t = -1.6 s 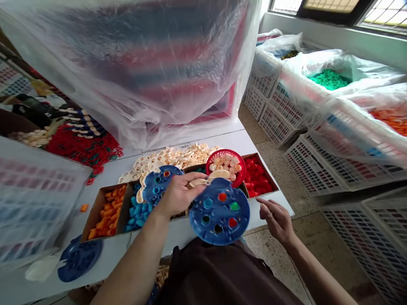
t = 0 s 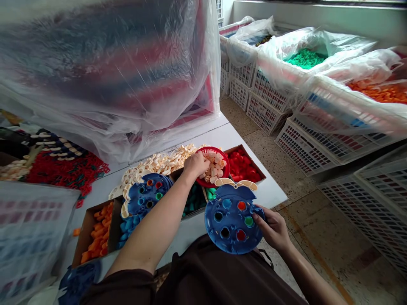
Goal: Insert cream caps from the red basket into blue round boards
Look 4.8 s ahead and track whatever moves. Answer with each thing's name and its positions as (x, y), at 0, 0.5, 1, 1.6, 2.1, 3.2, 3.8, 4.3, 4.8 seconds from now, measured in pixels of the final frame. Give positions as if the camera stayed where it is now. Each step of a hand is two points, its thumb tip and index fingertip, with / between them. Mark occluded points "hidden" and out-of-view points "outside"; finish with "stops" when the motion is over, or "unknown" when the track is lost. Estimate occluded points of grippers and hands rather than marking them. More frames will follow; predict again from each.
blue round board with cream bow: (233, 219) (230, 214) (225, 213) (222, 213) (237, 217) (226, 225) (215, 232) (193, 232) (49, 277)
small cream cap: (207, 162) (203, 198) (201, 203) (197, 205) (211, 213) hidden (188, 240) (161, 244) outside
small cream cap: hidden hidden hidden hidden hidden (229, 194) (213, 201) (203, 202) (62, 243)
left hand: (208, 161)/(204, 159) (202, 201)/(204, 193) (205, 205)/(204, 201) (203, 206)/(208, 195) (209, 189)/(217, 191) (237, 199)/(233, 189) (222, 213)/(221, 200) (168, 241)/(172, 221) outside/(19, 295)
right hand: (253, 214)/(246, 210) (248, 207)/(243, 205) (241, 205)/(234, 201) (242, 207)/(235, 200) (260, 206)/(255, 199) (242, 202)/(234, 198) (231, 212)/(224, 208) (206, 215)/(206, 213) (164, 244)/(172, 243)

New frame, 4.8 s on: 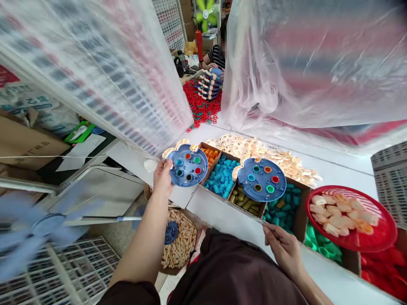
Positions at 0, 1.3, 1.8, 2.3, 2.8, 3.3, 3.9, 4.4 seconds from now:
blue round board with cream bow: (188, 164) (205, 150) stops
blue round board with cream bow: (261, 179) (266, 172) (344, 279) (375, 303) (373, 298) (354, 286) (349, 288) (353, 286)
small cream cap: (169, 164) (195, 144) stops
small cream cap: (194, 148) (217, 142) stops
small cream cap: hidden hidden hidden hidden (370, 229) (352, 249) (344, 257) (334, 251)
left hand: (174, 158)/(174, 159) (252, 161)/(246, 160) (403, 266)/(394, 255) (327, 206)/(331, 200) (382, 245)/(370, 222) (348, 259)/(360, 248) (344, 265)/(352, 261) (355, 271)/(341, 248)
right hand: (264, 227)/(259, 228) (309, 250)/(295, 243) outside/(373, 293) outside outside outside outside outside

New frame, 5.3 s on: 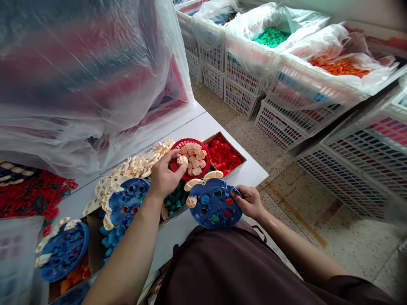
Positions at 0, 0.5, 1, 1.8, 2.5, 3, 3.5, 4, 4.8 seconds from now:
blue round board with cream bow: (216, 203) (215, 211) (213, 211) (205, 211) (204, 208) (129, 201) (123, 203) (127, 201) (83, 237)
small cream cap: (191, 202) hidden hidden (180, 208) (179, 210) (108, 223) (113, 226) (116, 225) (57, 257)
small cream cap: (182, 160) (224, 190) (220, 191) (213, 189) (216, 190) (118, 180) (108, 192) (112, 191) (84, 215)
left hand: (190, 166)/(188, 159) (225, 192)/(232, 192) (221, 193)/(226, 193) (213, 197)/(211, 194) (204, 200)/(204, 179) (110, 212)/(109, 212) (111, 218)/(108, 216) (106, 222)/(101, 234) unknown
right hand: (230, 192)/(231, 197) (224, 193)/(224, 196) (220, 196)/(221, 198) (213, 197)/(216, 200) (218, 195)/(219, 199) (206, 188)/(206, 194) (217, 205)/(221, 210) (219, 204)/(222, 209) (199, 221)/(206, 223)

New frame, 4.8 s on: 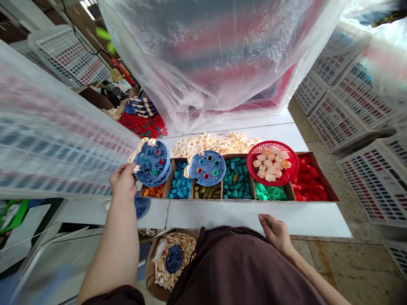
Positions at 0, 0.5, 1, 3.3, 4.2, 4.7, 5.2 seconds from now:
blue round board with cream bow: (170, 167) (151, 171) hidden (155, 163) stops
blue round board with cream bow: (207, 168) (207, 168) (207, 168) (204, 164) (329, 204) (322, 199) (312, 199)
small cream cap: (156, 170) (137, 168) hidden (145, 161) stops
small cream cap: (175, 154) (162, 157) hidden (165, 150) stops
right hand: (258, 217)/(256, 223) (248, 216)/(249, 223) (250, 215)/(252, 224) (272, 215)/(269, 221) (371, 199)/(365, 212) (366, 194)/(351, 205) (348, 198)/(340, 207)

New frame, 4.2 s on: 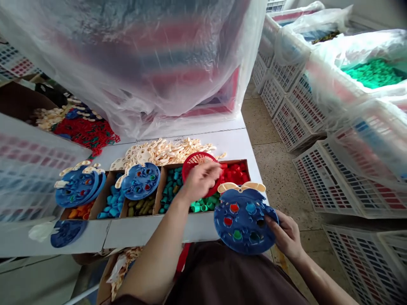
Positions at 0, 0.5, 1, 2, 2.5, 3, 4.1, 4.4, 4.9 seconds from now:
blue round board with cream bow: (245, 219) (237, 216) (228, 217) (225, 216) (225, 216) (223, 215) (230, 216) (222, 214) (219, 231)
small cream cap: hidden hidden hidden hidden (205, 196) (198, 199) (206, 197) (198, 197) (188, 201)
small cream cap: hidden hidden hidden hidden hidden hidden (196, 176) (189, 170) (238, 204)
left hand: (220, 172)/(223, 168) (208, 170)/(208, 163) (208, 187)/(209, 182) (193, 205)/(203, 195) (204, 208)/(207, 199) (201, 210)/(206, 198) (194, 179)/(198, 173) (195, 181)/(194, 166) (242, 213)/(239, 203)
right hand: (265, 217)/(265, 229) (258, 215)/(254, 223) (246, 218)/(245, 226) (243, 219)/(243, 229) (243, 218)/(243, 228) (244, 218)/(239, 222) (255, 216)/(248, 217) (247, 216)/(242, 220) (239, 219)/(241, 230)

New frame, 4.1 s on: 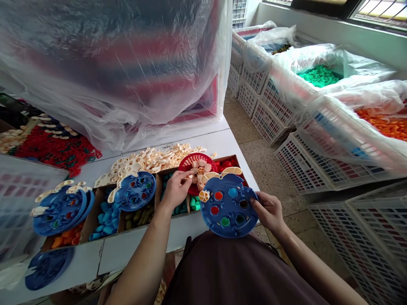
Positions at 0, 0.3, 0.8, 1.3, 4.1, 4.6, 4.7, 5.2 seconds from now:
blue round board with cream bow: (230, 205) (221, 206) (218, 223) (202, 216) (44, 216) stops
blue round board with cream bow: (135, 191) (135, 191) (135, 191) (135, 191) (172, 209) (222, 211) (229, 211) (241, 209)
small cream cap: (204, 196) (196, 197) (186, 204) (176, 210) (20, 217) stops
small cream cap: (193, 175) (187, 168) (234, 191) (225, 193) (60, 192) stops
left hand: (191, 178)/(194, 173) (195, 175)/(191, 163) (239, 196)/(235, 188) (229, 201)/(228, 195) (148, 201)/(168, 187) (179, 176)/(178, 177) (186, 178)/(186, 175) (202, 166)/(198, 163)
right hand: (250, 197)/(245, 201) (244, 198)/(240, 204) (237, 202)/(240, 212) (232, 205)/(233, 214) unknown

